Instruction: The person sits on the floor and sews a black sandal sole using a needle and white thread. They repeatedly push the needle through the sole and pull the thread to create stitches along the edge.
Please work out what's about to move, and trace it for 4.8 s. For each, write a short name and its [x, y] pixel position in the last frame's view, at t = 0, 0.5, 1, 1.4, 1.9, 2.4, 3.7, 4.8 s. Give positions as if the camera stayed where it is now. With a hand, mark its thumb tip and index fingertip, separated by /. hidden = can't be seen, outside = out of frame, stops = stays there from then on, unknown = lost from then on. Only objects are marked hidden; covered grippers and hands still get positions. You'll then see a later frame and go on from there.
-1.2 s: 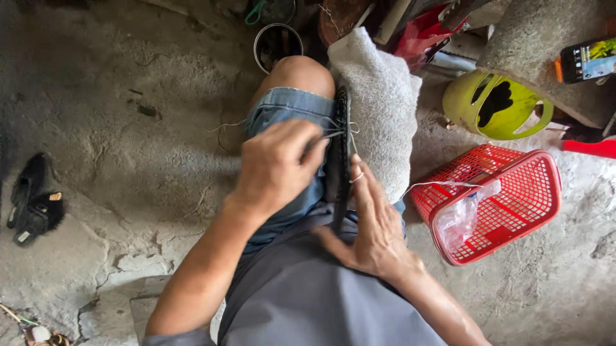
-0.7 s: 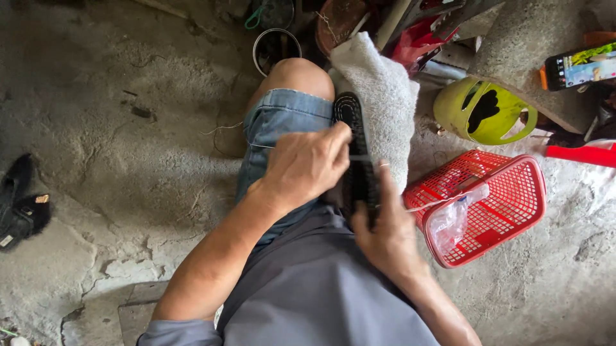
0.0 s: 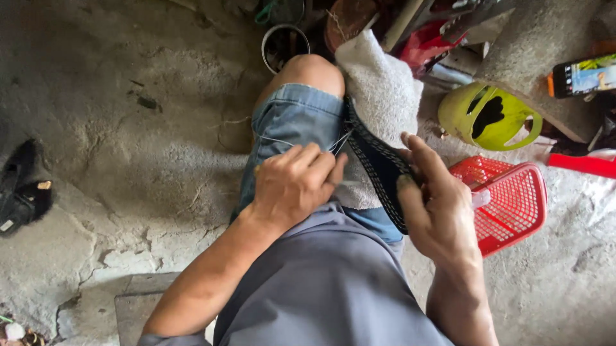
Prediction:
black sandal sole with white stitching: [380, 168] [396, 168] [357, 164] [357, 164] [357, 164] [347, 165] [409, 160] [413, 166]
sewing awl needle with wooden handle: [363, 151] [369, 147] [37, 217] [162, 190] [328, 154] [335, 152] [350, 147] [380, 148]
white thread: [339, 143] [272, 143] [196, 153] [283, 131] [380, 127] [267, 131] [273, 133] [298, 145]
left hand: [340, 162]/[323, 175] [360, 137]/[360, 136] [13, 195]/[21, 217] [153, 147]/[154, 141] [322, 134]/[324, 139] [334, 147]/[340, 144] [332, 170]/[349, 147] [352, 169]/[378, 152]
right hand: [402, 182]/[405, 135] [427, 188]/[428, 144] [433, 161]/[439, 130] [422, 143]/[434, 129] [438, 126]/[434, 124] [444, 220]/[419, 160] [445, 194]/[436, 171] [447, 195]/[435, 165]

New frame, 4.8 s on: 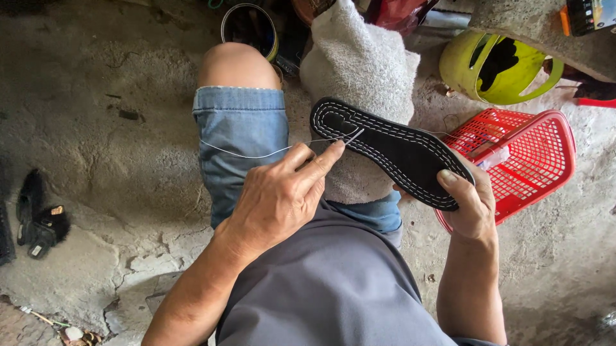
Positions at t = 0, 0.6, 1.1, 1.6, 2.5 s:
black sandal sole with white stitching: [393, 152] [373, 161] [356, 162] [324, 174] [333, 170]
sewing awl needle with wooden handle: [346, 142] [326, 135] [313, 134] [300, 132] [259, 132]
white thread: [252, 156] [419, 135] [405, 131] [359, 123] [408, 119]
left hand: [319, 170]/[344, 148] [297, 164]/[325, 130] [301, 152]/[332, 128] [269, 140]/[290, 132] [302, 130]/[297, 138]
right hand: [434, 181]/[421, 145] [378, 197]/[395, 149] [366, 200]/[367, 152] [428, 133]/[435, 117] [345, 155]/[334, 112]

